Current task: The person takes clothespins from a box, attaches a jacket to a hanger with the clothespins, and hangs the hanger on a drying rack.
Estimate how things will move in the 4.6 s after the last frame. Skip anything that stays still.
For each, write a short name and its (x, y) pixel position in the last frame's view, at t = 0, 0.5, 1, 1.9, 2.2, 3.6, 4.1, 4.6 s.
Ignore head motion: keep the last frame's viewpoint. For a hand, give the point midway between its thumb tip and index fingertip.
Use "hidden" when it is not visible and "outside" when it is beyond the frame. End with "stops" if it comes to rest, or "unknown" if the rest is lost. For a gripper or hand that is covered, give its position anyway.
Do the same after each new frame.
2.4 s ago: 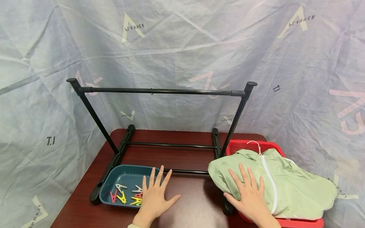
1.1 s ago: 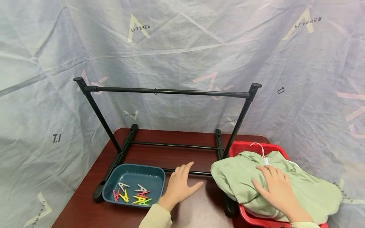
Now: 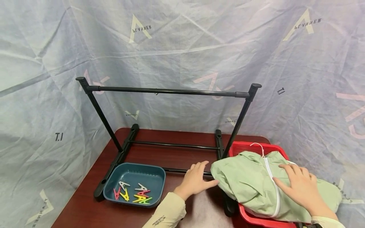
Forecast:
left hand: (214, 171) (220, 171) (223, 174) stops
right hand: (277, 173) (283, 173) (288, 174) (295, 174) (300, 177) (308, 187) (308, 187) (310, 185)

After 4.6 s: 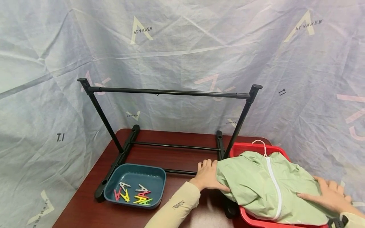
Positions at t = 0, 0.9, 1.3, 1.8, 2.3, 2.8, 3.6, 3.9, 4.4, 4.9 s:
left hand: (224, 178) (223, 175) (222, 174) (221, 172) (219, 169) (220, 172) (222, 172) (221, 170) (221, 168) (220, 168)

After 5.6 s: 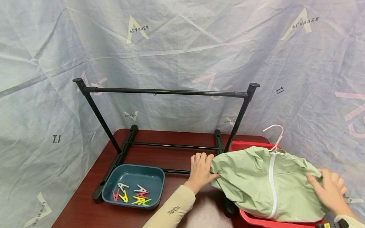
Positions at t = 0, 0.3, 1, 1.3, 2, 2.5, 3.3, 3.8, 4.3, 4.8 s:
left hand: (217, 167) (217, 167) (217, 167) (216, 166) (214, 165) (213, 165) (210, 166) (210, 166) (209, 166) (206, 167)

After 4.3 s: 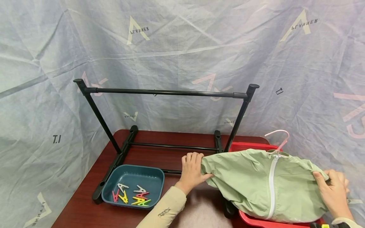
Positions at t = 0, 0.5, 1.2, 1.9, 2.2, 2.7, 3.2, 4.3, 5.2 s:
left hand: (208, 167) (205, 168) (199, 171) (189, 170) (185, 170) (179, 168) (172, 167) (157, 169) (147, 171)

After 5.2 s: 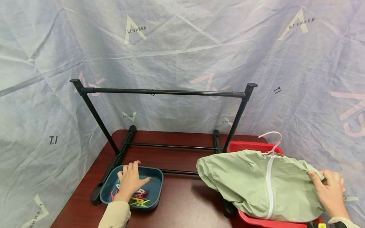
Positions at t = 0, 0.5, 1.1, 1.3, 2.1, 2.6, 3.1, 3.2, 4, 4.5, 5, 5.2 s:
left hand: (145, 171) (144, 175) (142, 178) (140, 179) (138, 185) stops

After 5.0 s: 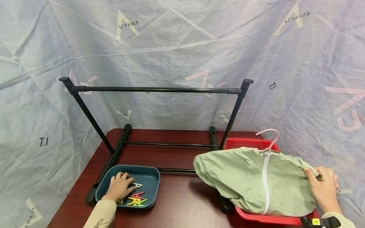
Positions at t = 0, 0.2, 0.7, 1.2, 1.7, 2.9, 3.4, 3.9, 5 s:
white clothespin: (136, 185) (136, 185) (136, 185) (136, 184) (134, 181) (135, 175) (138, 171) (145, 167) (160, 163)
left hand: (135, 187) (135, 187) (134, 187) (134, 186) (132, 182) (132, 177) (136, 173) (143, 169) (157, 166)

